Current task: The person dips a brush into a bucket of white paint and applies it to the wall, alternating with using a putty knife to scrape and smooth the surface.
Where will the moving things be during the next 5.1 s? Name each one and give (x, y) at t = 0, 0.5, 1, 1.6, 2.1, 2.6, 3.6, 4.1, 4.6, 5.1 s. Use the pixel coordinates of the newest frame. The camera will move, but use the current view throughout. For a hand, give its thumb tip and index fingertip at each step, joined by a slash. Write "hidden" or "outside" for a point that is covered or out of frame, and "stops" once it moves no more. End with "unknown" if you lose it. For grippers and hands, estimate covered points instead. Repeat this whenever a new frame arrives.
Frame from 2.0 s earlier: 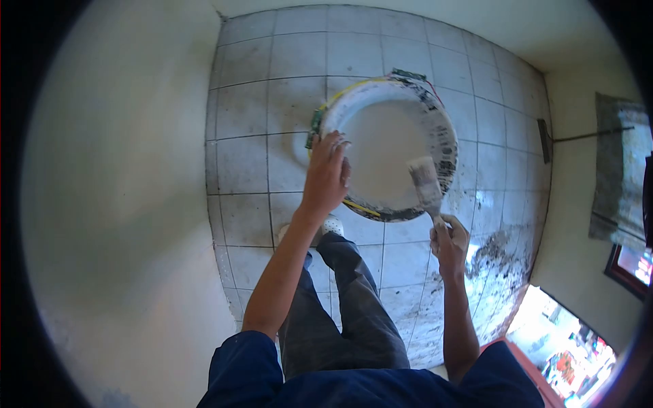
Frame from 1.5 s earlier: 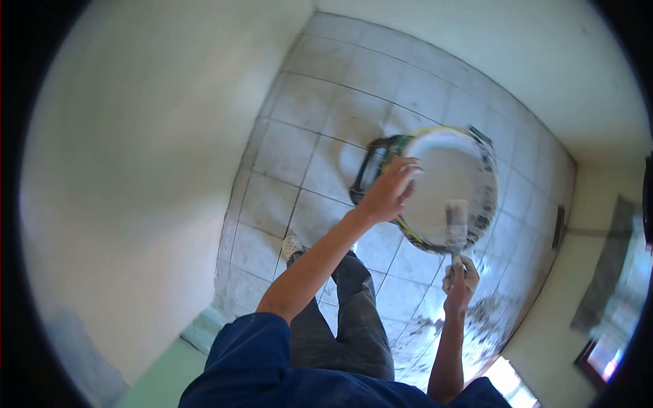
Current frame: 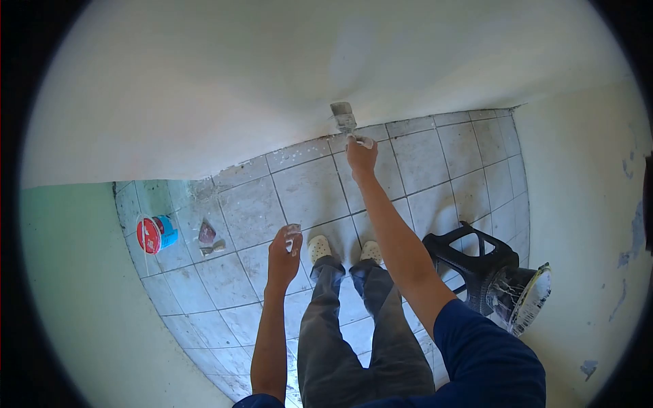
paint-covered flat paintbrush: (346, 122) (334, 96) (321, 68) (400, 59) (371, 104) (335, 119) (376, 80) (377, 137) (504, 52) (476, 82)
left hand: (298, 236)/(296, 229) (308, 219)/(305, 212) (299, 236)/(296, 230) (302, 237)/(300, 231) (318, 218)/(314, 210) (330, 218)/(324, 211) (277, 240)/(273, 233) (346, 209)/(341, 202) (401, 188)/(395, 180) (417, 184)/(412, 177)
right hand: (351, 133)/(351, 137) (333, 119)/(338, 118) (326, 106)/(323, 106) (404, 87)/(401, 89) (375, 117)/(376, 121) (338, 135)/(343, 131) (379, 104)/(378, 101) (380, 146)/(382, 149) (506, 79)/(504, 75) (478, 97)/(474, 99)

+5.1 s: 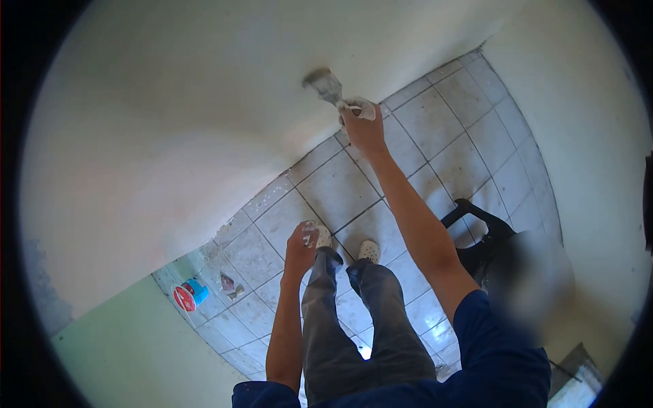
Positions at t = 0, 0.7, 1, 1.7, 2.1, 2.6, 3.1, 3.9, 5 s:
paint-covered flat paintbrush: (330, 91) (556, 308) (539, 319) (530, 299) (539, 321) (524, 339) (521, 333) (387, 158) (342, 143)
left hand: (316, 232)/(313, 224) (445, 240)/(443, 228) (522, 283)/(525, 267) (521, 290)/(528, 269) (519, 289)/(529, 268) (515, 295)/(533, 283) (522, 295)/(539, 282) (346, 191)/(342, 181) (318, 198)/(312, 190)
right hand: (339, 108)/(340, 110) (550, 333)/(551, 329) (539, 333)/(541, 329) (533, 307)/(537, 302) (532, 340)/(531, 336) (512, 353)/(511, 354) (510, 347)/(508, 347) (398, 178)/(397, 178) (347, 146)/(350, 143)

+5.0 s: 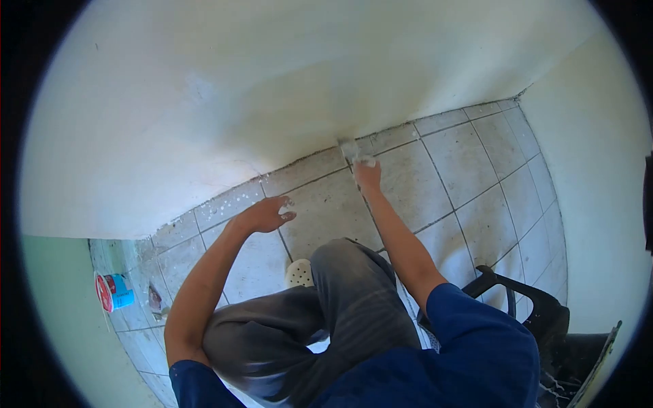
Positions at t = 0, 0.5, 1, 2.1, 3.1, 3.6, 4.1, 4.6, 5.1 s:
paint-covered flat paintbrush: (352, 153) (348, 80) (333, 78) (325, 156) (273, 108) (261, 111) (262, 143) (273, 174) (292, 175)
left hand: (294, 216)/(288, 203) (306, 214)/(301, 202) (298, 206)/(292, 192) (290, 206)/(285, 192) (285, 210)/(280, 197) (278, 215)/(273, 203) (272, 218)/(267, 206) (259, 218)/(253, 207) (259, 217)/(254, 205)
right hand: (358, 158)/(363, 157) (357, 111)/(356, 110) (348, 112)/(346, 110) (327, 167)/(332, 168) (286, 139)/(285, 137) (275, 141)/(274, 141) (271, 168)/(276, 164) (278, 188)/(284, 185) (298, 183)/(303, 182)

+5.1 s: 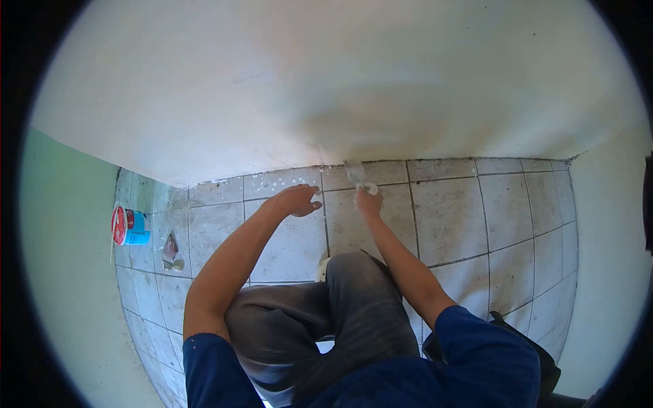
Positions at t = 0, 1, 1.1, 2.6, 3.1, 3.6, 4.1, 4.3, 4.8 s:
paint-covered flat paintbrush: (357, 174) (532, 55) (565, 17) hidden hidden hidden hidden hidden hidden
left hand: (321, 204)/(317, 192) (388, 194)/(385, 177) (411, 189)/(407, 171) unknown
right hand: (360, 184)/(365, 184) (538, 89)/(534, 95) (570, 63)/(562, 64) unknown

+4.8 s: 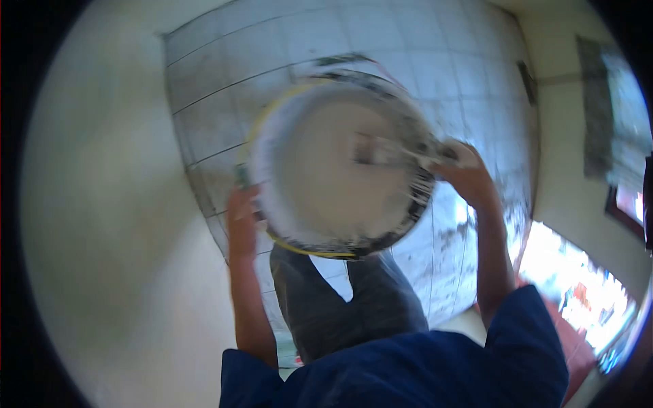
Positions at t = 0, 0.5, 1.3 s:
paint-covered flat paintbrush: (390, 153) (217, 145) (242, 125)
large bucket of white paint with yellow handle: (342, 165) (201, 157) (228, 132)
left hand: (245, 194)/(258, 185) (147, 171)/(152, 168) (192, 139)/(198, 145)
right hand: (429, 164)/(434, 156) (235, 146)/(248, 141) (248, 126)/(258, 122)

